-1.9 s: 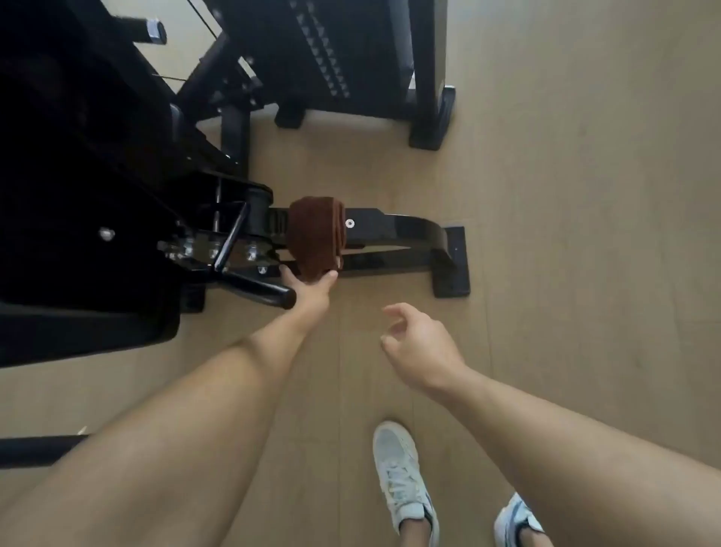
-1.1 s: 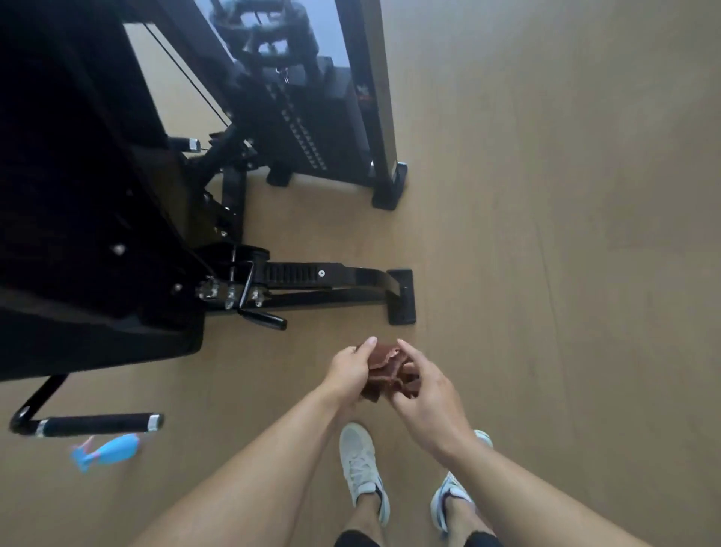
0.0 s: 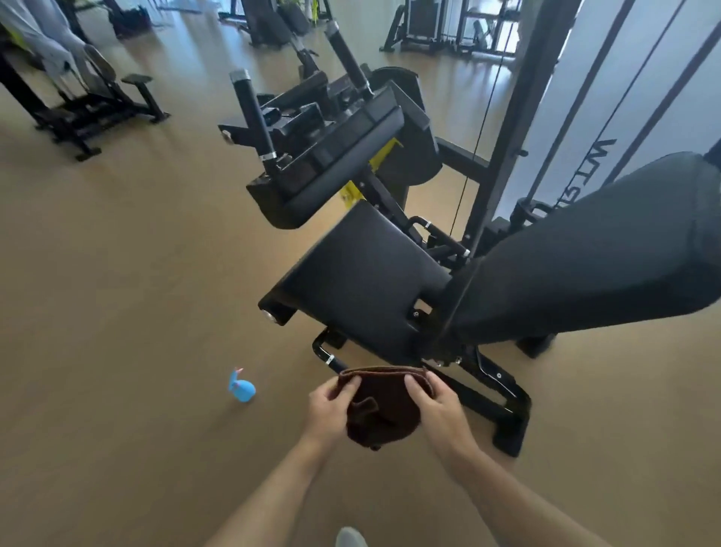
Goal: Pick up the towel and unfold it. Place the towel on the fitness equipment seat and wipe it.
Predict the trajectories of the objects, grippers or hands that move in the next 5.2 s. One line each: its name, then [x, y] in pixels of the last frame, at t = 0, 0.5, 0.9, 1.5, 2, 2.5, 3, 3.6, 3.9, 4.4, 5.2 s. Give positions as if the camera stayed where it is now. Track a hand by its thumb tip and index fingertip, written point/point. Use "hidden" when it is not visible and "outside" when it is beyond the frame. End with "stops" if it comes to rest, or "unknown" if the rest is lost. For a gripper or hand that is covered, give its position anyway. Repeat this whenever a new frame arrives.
brown towel: [383, 405] [347, 367] [347, 292] [367, 276] [349, 265] [337, 273] [338, 286] [342, 296] [353, 324] [333, 280] [375, 236]
left hand: [358, 379]/[364, 380] [320, 369]/[327, 368] [311, 297]/[314, 301] [332, 281]/[335, 273] [343, 276]/[342, 259] [317, 258]/[332, 269] [337, 300]/[338, 294] [321, 322]/[313, 326] [324, 305]/[316, 312] [332, 295]/[327, 280] [379, 230]/[375, 214]
right hand: [407, 378]/[395, 379] [368, 313]/[360, 322] [374, 254]/[365, 267] [378, 241]/[382, 260] [350, 244]/[342, 249] [339, 267]/[331, 268] [330, 256]/[330, 268] [368, 259]/[373, 277] [388, 280]/[390, 295] [351, 293]/[358, 279] [384, 233]/[391, 220]

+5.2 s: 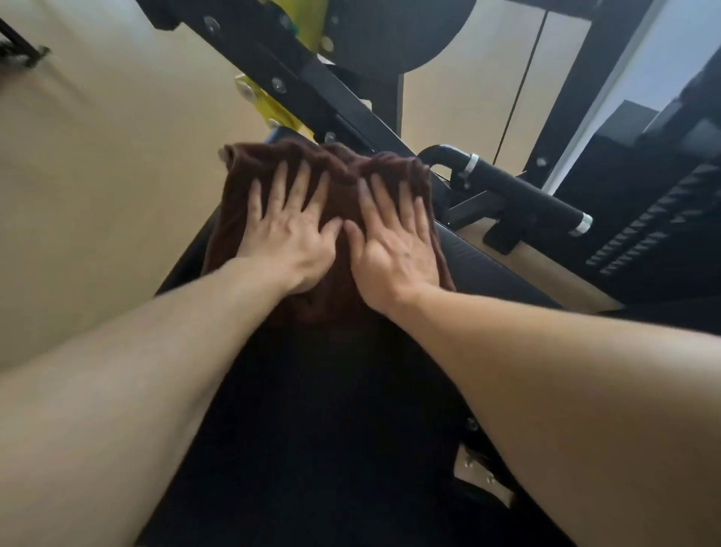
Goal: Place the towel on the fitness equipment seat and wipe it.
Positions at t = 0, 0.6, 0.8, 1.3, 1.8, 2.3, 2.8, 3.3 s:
brown towel: [330, 231] [343, 339] [321, 440] [201, 513] [135, 448] [169, 348] [263, 231] [282, 208]
left hand: [337, 214]/[320, 166] [365, 371]/[350, 312] [337, 504]/[314, 429] outside/[172, 526] [73, 476]/[63, 430] [143, 322]/[140, 322] [237, 206]/[214, 190] [249, 162]/[235, 152]
right hand: [353, 220]/[368, 176] [374, 366]/[373, 310] [350, 470]/[338, 410] outside/[167, 519] [65, 482]/[50, 416] [152, 323]/[140, 288] [259, 180]/[247, 154] [276, 158]/[262, 133]

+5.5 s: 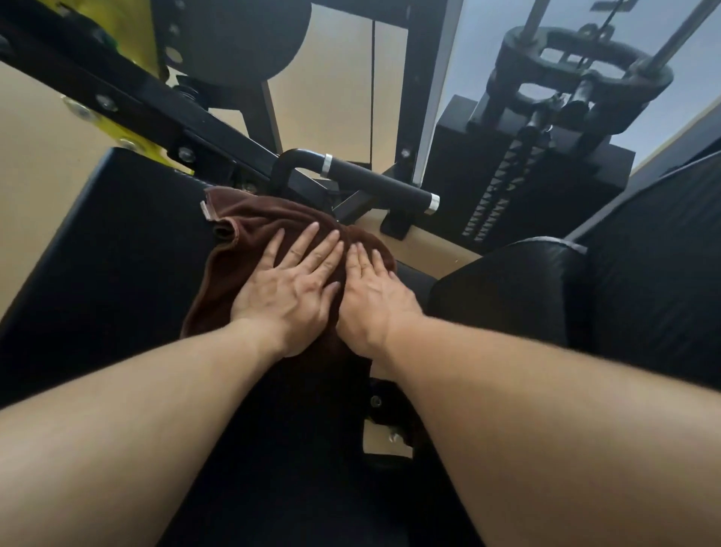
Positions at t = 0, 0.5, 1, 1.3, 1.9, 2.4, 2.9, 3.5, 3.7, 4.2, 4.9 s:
brown towel: [295, 271] [305, 271] [322, 332] [277, 383] [263, 391] [273, 510] outside outside outside [289, 493] [229, 544]
left hand: [336, 279]/[341, 234] [365, 279]/[365, 235] [358, 385]/[360, 329] [304, 442]/[283, 380] [300, 445]/[275, 385] outside/[307, 504] outside outside outside/[63, 546] [302, 522]/[322, 452] outside/[221, 539]

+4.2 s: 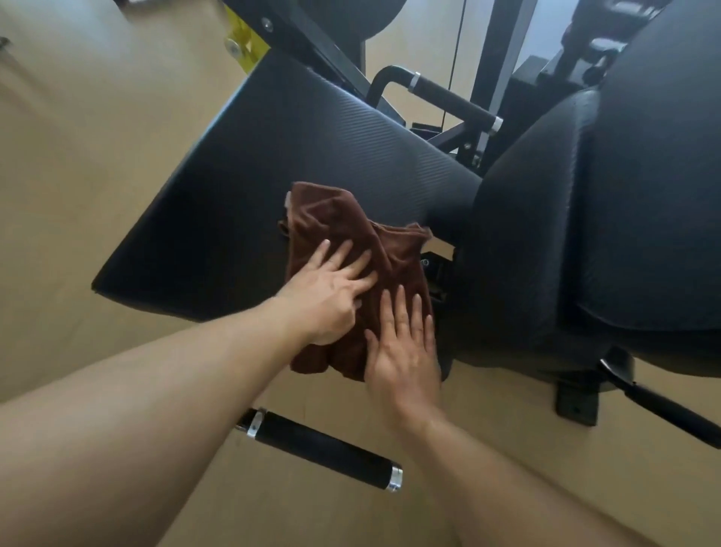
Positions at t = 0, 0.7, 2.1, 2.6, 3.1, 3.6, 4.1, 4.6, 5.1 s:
brown towel: [358, 276] [321, 280] [313, 167] [397, 149] [390, 150] [406, 169] [433, 171] [442, 180] [432, 183]
left hand: [365, 293]/[384, 259] [311, 331]/[314, 281] [320, 164]/[329, 134] [426, 145]/[433, 129] [421, 153]/[429, 132] [372, 122]/[372, 93] [379, 135]/[380, 114] [379, 141]/[377, 118] [382, 140]/[380, 113]
right hand: [369, 327]/[388, 290] [318, 346]/[325, 300] [336, 171]/[355, 143] [426, 164]/[448, 147] [427, 162]/[442, 151] [411, 133]/[426, 131] [412, 127]/[409, 127] [458, 170]/[472, 155] [438, 163]/[451, 152]

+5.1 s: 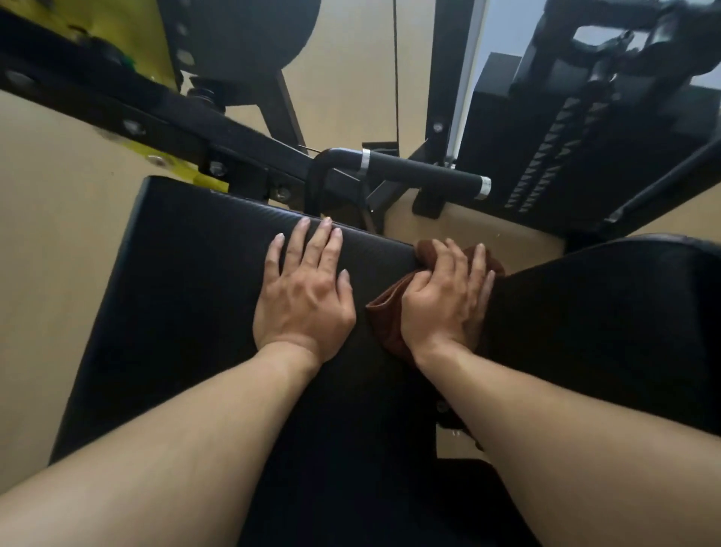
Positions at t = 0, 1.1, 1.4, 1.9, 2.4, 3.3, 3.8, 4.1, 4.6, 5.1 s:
brown towel: [426, 295] [362, 261] [329, 284] [153, 500] [398, 529] outside outside outside [379, 544] outside
left hand: [346, 272]/[332, 226] [242, 415]/[199, 367] [241, 519]/[194, 469] outside outside outside outside outside outside outside
right hand: [428, 272]/[439, 243] [338, 262]/[345, 218] [281, 289]/[274, 256] outside outside outside outside outside outside outside

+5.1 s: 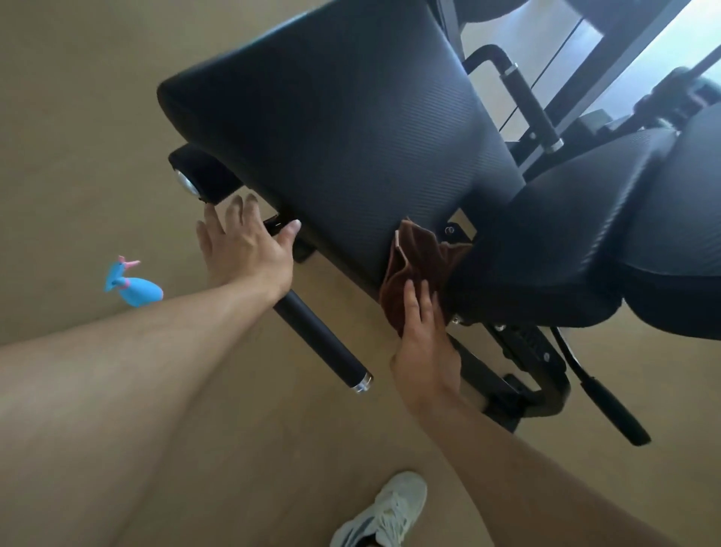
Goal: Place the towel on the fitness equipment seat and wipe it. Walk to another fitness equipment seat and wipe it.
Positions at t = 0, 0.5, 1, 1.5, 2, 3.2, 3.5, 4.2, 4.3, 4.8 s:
brown towel: [419, 271] outside hidden hidden hidden hidden hidden hidden hidden hidden
left hand: [293, 218]/[246, 191] [219, 487]/[242, 479] unknown
right hand: [409, 346]/[413, 277] outside/[313, 491] unknown

